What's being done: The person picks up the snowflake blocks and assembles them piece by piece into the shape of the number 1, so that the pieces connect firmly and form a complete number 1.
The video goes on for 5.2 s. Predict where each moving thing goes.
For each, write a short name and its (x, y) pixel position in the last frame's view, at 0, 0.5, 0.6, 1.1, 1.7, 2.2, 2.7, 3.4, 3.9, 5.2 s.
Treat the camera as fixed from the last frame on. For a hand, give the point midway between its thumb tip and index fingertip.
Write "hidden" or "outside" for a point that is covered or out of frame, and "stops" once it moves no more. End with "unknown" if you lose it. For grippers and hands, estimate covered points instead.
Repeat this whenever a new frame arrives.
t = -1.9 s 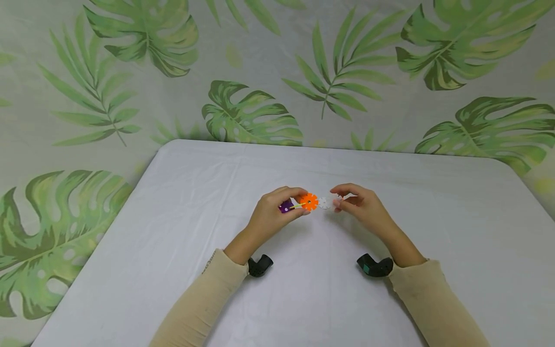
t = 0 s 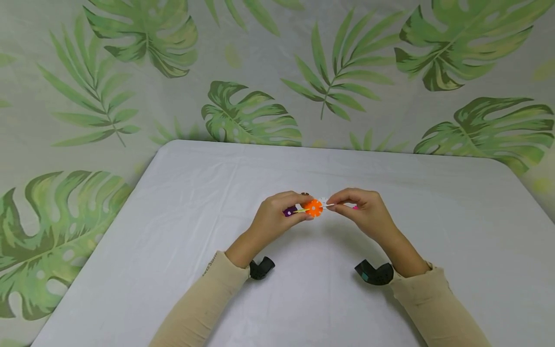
multicolored snowflake block chain: (297, 210) (297, 211) (297, 210) (297, 209) (295, 210) (294, 211) (290, 207) (285, 203) stops
white snowflake block: (329, 205) (326, 206) (326, 206) (326, 204) (320, 206) (316, 209) (313, 204) (306, 199) stops
left hand: (316, 210) (316, 212) (316, 211) (315, 208) (316, 210) (316, 209) (311, 206) (306, 201) stops
right hand: (333, 207) (331, 209) (331, 208) (333, 205) (328, 208) (324, 207) (331, 199) (356, 189) (363, 199) (360, 211)

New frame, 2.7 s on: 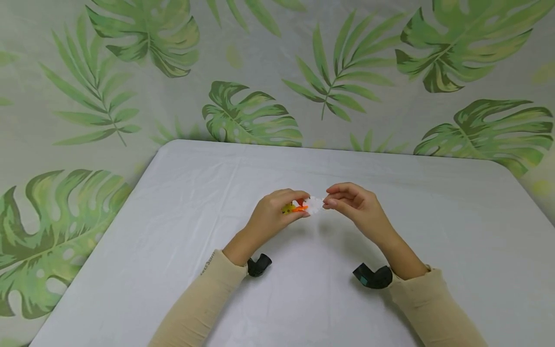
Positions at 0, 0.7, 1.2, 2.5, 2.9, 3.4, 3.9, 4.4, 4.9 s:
pink snowflake block: (357, 209) (357, 209) (357, 209) (362, 212) (359, 205) (355, 197) (349, 186) (336, 188) (328, 195)
right hand: (332, 199) (357, 190) (363, 199) (360, 212) (360, 204) (358, 195) (353, 186) (339, 191) (333, 198)

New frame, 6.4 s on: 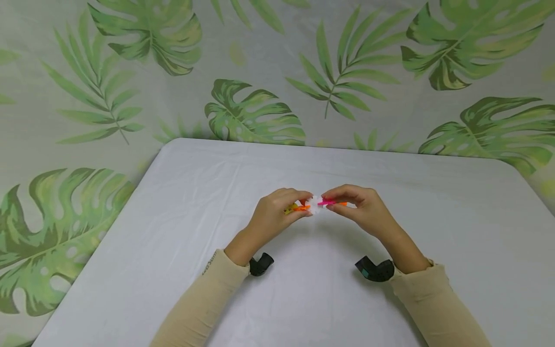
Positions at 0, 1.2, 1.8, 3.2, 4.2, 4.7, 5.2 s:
white snowflake block: (315, 204) (311, 206) (305, 209) (294, 200) stops
pink snowflake block: (327, 202) (322, 203) (317, 207) (305, 196) stops
orange snowflake block: (342, 204) (342, 204) (342, 204) (342, 204) (340, 201) (342, 197) (342, 191)
left hand: (315, 207) (317, 206) (317, 207) (307, 197) stops
right hand: (330, 203) (330, 203) (325, 205) (346, 194) (344, 200) (348, 195) (348, 189)

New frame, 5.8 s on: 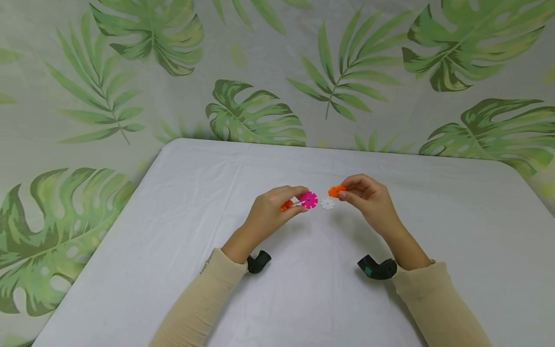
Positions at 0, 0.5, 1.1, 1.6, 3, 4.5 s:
orange snowflake block: (336, 191) (329, 197) (327, 202) (326, 204) (327, 201) (315, 204)
right hand: (343, 192) (336, 198) (334, 203) (334, 206) (334, 203) (326, 201)

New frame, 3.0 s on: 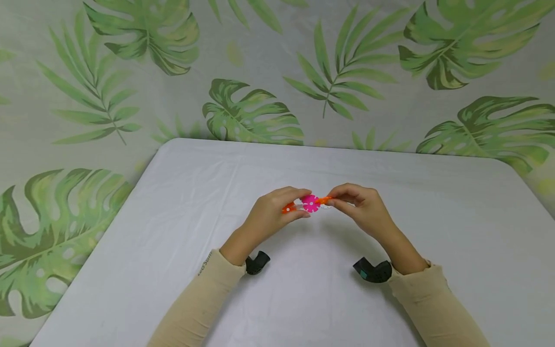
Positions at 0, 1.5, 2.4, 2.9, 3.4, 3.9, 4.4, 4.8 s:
pink snowflake block: (310, 203) (299, 206) (293, 202) stops
orange snowflake block: (323, 200) (312, 203) (307, 198) stops
white snowflake block: (324, 203) (324, 203) (324, 203) (324, 203) (324, 203) (330, 202) (334, 199) (338, 195)
right hand: (331, 202) (323, 200) (333, 193) (331, 200) (330, 200) (330, 201) (333, 195) (337, 189)

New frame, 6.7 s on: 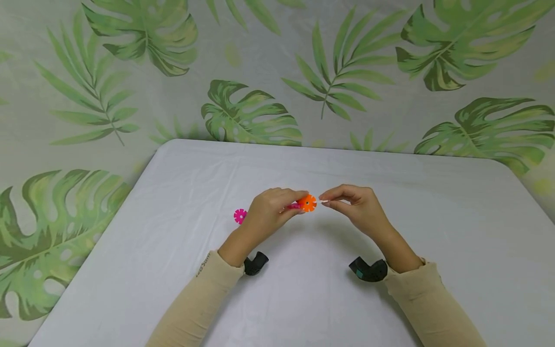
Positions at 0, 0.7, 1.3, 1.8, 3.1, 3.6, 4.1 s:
multicolored snowflake block chain: (288, 207) (289, 207) (287, 205) (285, 206) (268, 196) (266, 194) (265, 193)
pink snowflake block: (296, 205) (295, 206) (292, 204) (287, 205) (270, 195) (266, 193) (266, 192)
orange snowflake block: (308, 203) (308, 203) (305, 202) (299, 203) (281, 193) (278, 191) (277, 190)
white snowflake block: (323, 200) (321, 201) (318, 197) (311, 199) (292, 188) (289, 186) (288, 185)
left hand: (309, 204) (309, 204) (307, 202) (309, 201) (293, 190) (290, 188) (289, 187)
right hand: (327, 202) (325, 202) (325, 201) (318, 202) (316, 191) (314, 193) (309, 194)

